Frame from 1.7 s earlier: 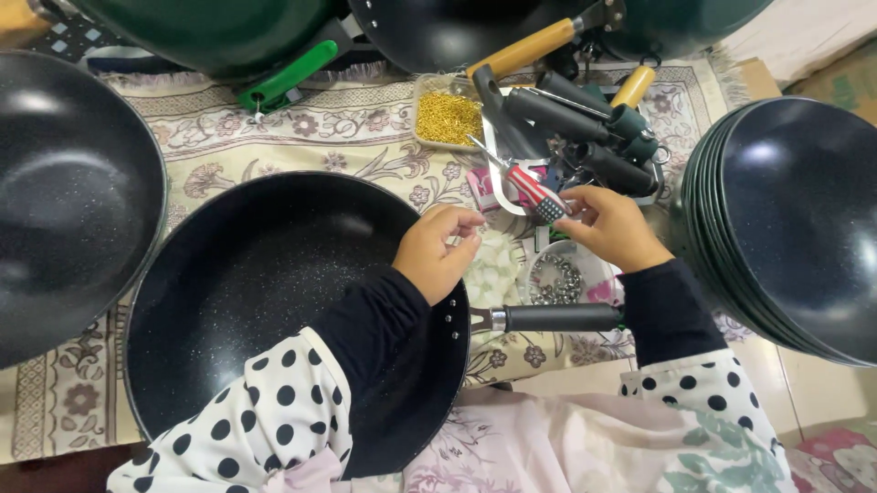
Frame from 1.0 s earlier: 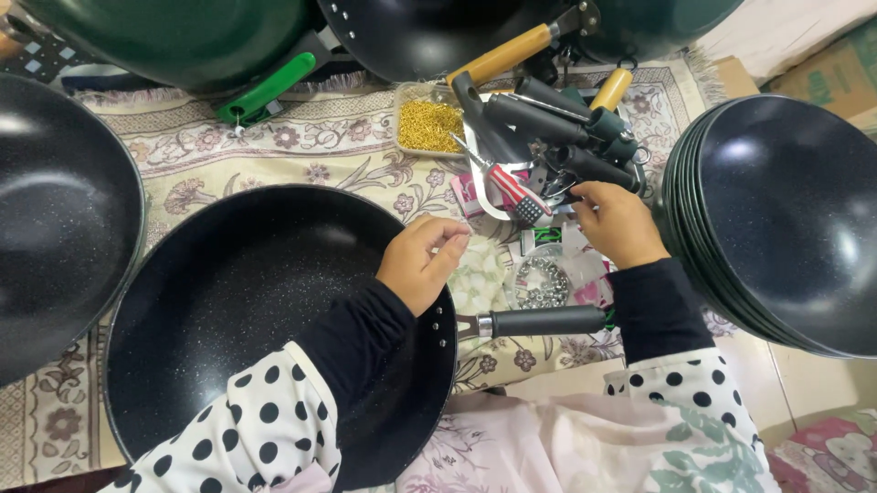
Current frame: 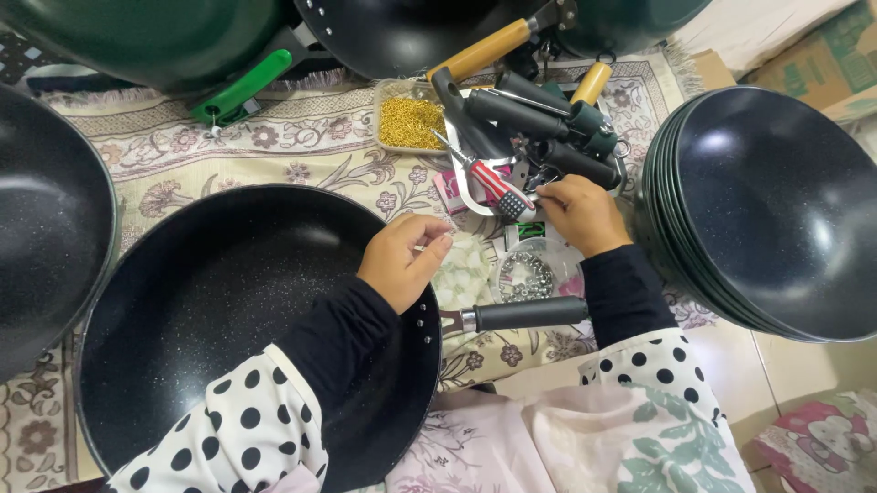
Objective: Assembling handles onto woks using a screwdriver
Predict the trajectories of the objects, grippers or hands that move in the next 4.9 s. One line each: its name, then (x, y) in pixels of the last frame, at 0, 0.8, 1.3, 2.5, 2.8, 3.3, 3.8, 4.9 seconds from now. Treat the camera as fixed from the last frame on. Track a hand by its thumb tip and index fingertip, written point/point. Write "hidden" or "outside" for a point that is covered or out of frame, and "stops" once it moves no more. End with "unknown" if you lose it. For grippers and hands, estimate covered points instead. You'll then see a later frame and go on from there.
dark green handle end cap with long eye bolt: (585, 119) (585, 119) (585, 119) (584, 122) (622, 135) (527, 398) (457, 481) (477, 470)
left hand: (447, 236)/(446, 227) (448, 243)/(448, 230) (447, 245)/(449, 231) (453, 253)/(456, 239) (455, 256)/(456, 242) (430, 416)/(457, 382) (369, 445)/(395, 436) outside/(451, 433)
right hand: (543, 202)/(542, 194) (597, 206)/(593, 192) (585, 191)/(580, 186) (577, 136)/(576, 100) (609, 146)/(625, 102) (509, 405)/(543, 385) outside/(476, 486) (476, 489)/(491, 447)

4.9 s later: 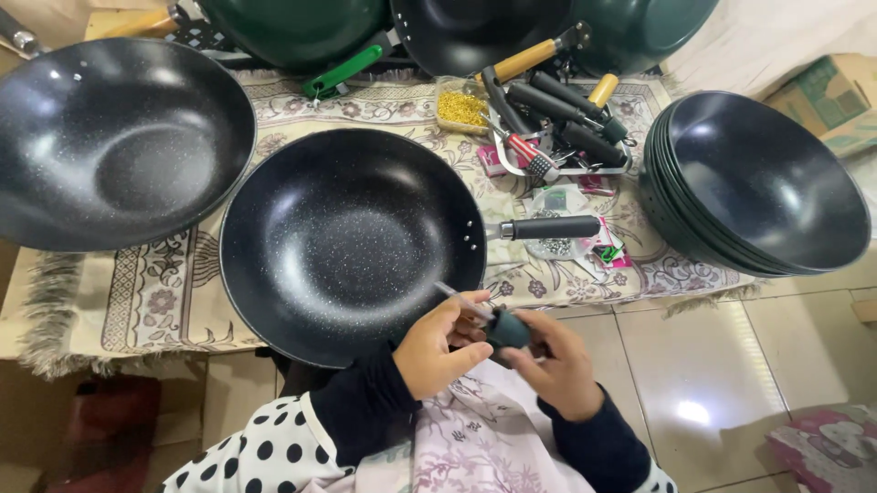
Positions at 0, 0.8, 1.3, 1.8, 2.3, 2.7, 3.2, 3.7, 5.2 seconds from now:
black speckled wok with black handle: (354, 248) (332, 244) (334, 237) stops
dark green handle end cap with long eye bolt: (507, 331) (652, 316) (656, 347) (647, 356) (630, 332) (622, 332) (603, 318) (602, 319) (604, 311)
left hand: (488, 348)/(488, 297) (544, 243)/(546, 220) (534, 289)/(545, 271) (530, 301)/(544, 281) (523, 304)/(532, 276) (531, 282)/(529, 273) (533, 273)/(539, 263) (573, 334)/(594, 298) (581, 330)/(596, 292)
right hand: (504, 353)/(518, 317) (648, 332)/(670, 313) (657, 366)/(667, 340) (648, 375)/(654, 349) (632, 351)/(640, 320) (626, 351)/(630, 318) (607, 336)/(610, 304) (604, 336)/(609, 304) (596, 320)/(600, 294)

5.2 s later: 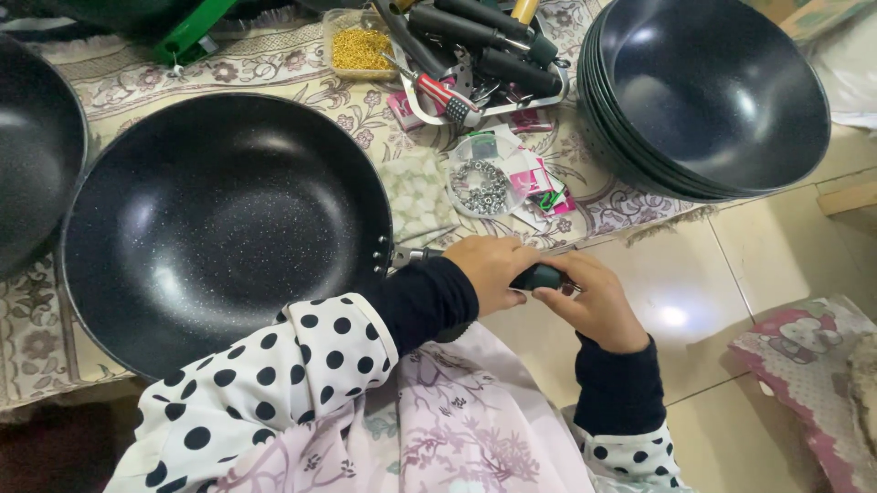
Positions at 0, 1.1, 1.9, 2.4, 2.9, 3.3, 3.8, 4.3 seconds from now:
right hand: (536, 290)/(539, 260) (575, 287)/(579, 278) (576, 285)/(584, 277) (582, 271)/(582, 265) (569, 284)/(578, 266) (566, 280)/(572, 267) (568, 289)/(585, 271) (576, 275)/(575, 265)

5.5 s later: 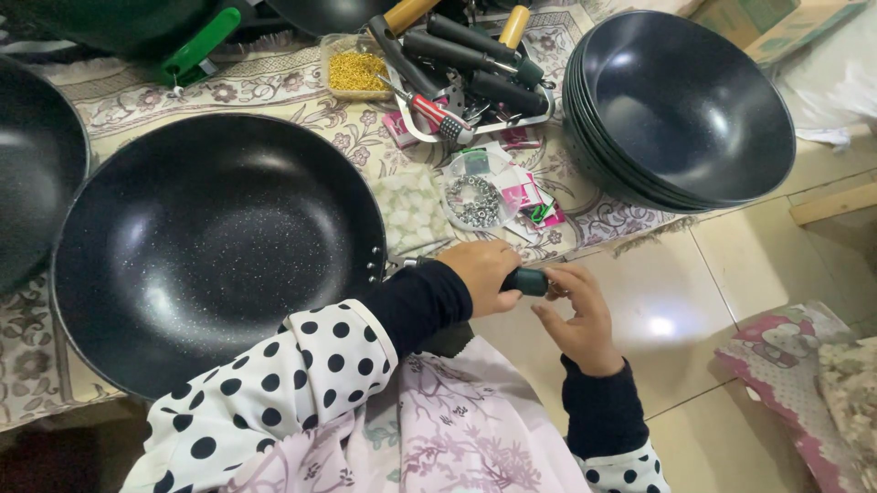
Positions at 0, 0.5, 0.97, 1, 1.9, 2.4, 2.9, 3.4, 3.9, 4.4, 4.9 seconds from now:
left hand: (519, 294)/(518, 260) (466, 295)/(475, 252) (452, 292)/(453, 257) (452, 292)/(453, 257) (456, 290)/(451, 259) (456, 288)/(451, 256) (514, 300)/(531, 257) (519, 291)/(515, 260) stops
right hand: (535, 299)/(549, 268) (527, 299)/(543, 270) (533, 293)/(545, 265) (534, 292)/(546, 263) (545, 276)/(544, 257) (546, 248)/(537, 272) (547, 248)/(540, 275) (561, 259)/(554, 252) (562, 276)/(559, 266) (560, 260)/(549, 287) (551, 288)/(554, 278)

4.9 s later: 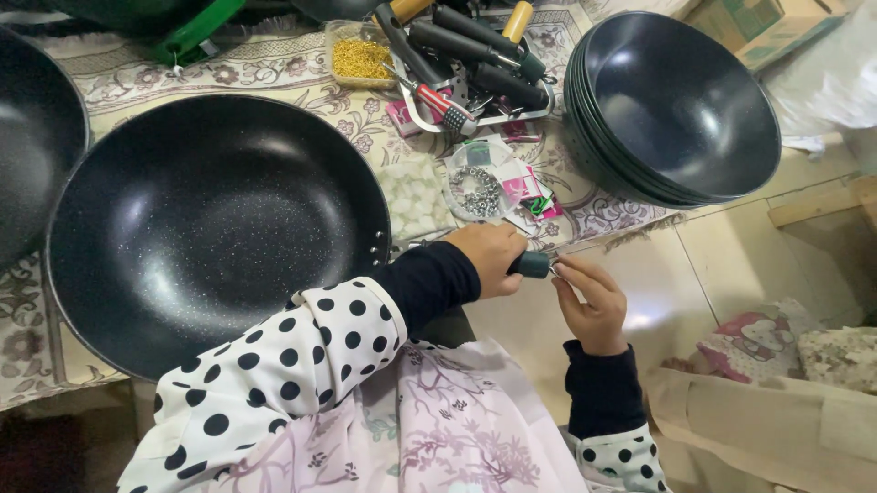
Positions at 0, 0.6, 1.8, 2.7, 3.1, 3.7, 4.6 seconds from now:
black speckled wok with black handle: (218, 240) (218, 241) (217, 239) (213, 242) (220, 242) (227, 251) (209, 256)
left hand: (520, 279)/(513, 249) (519, 279)/(514, 247) (460, 278)/(467, 239) (465, 274)/(462, 243) (469, 283)/(467, 253) (505, 298)/(525, 251) (515, 282)/(514, 250)
right hand: (553, 277)/(557, 267) (555, 270)/(570, 244) (555, 260)/(546, 252) (531, 264)/(530, 244) (540, 244)/(545, 274) (548, 242)/(552, 276) (551, 280)/(556, 259)

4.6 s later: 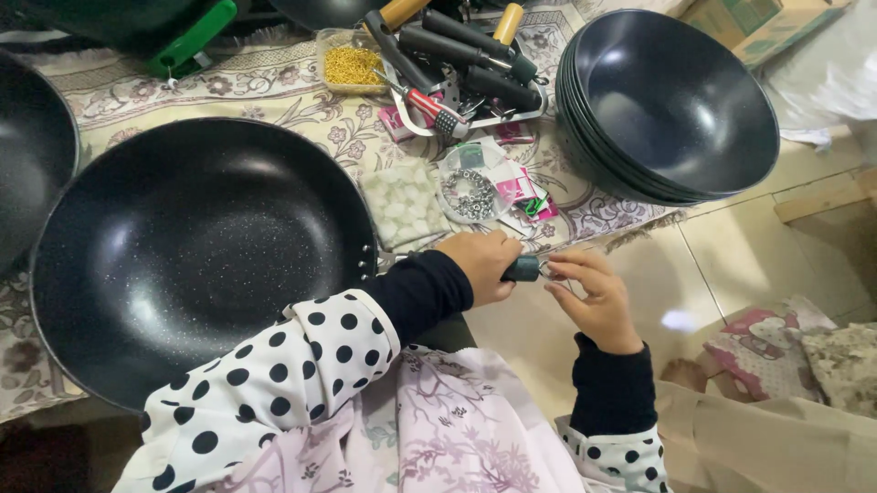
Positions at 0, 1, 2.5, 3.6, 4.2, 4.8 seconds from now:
black speckled wok with black handle: (204, 266) (205, 267) (226, 270) (207, 271) stops
left hand: (511, 285)/(509, 253) (514, 285)/(509, 254) (464, 285)/(457, 254) (524, 289)/(521, 257) stops
right hand: (546, 282)/(550, 261) (546, 270)/(541, 266) (538, 278)/(543, 245) (553, 251)/(536, 239) (550, 270)/(546, 253) (538, 278)/(542, 262)

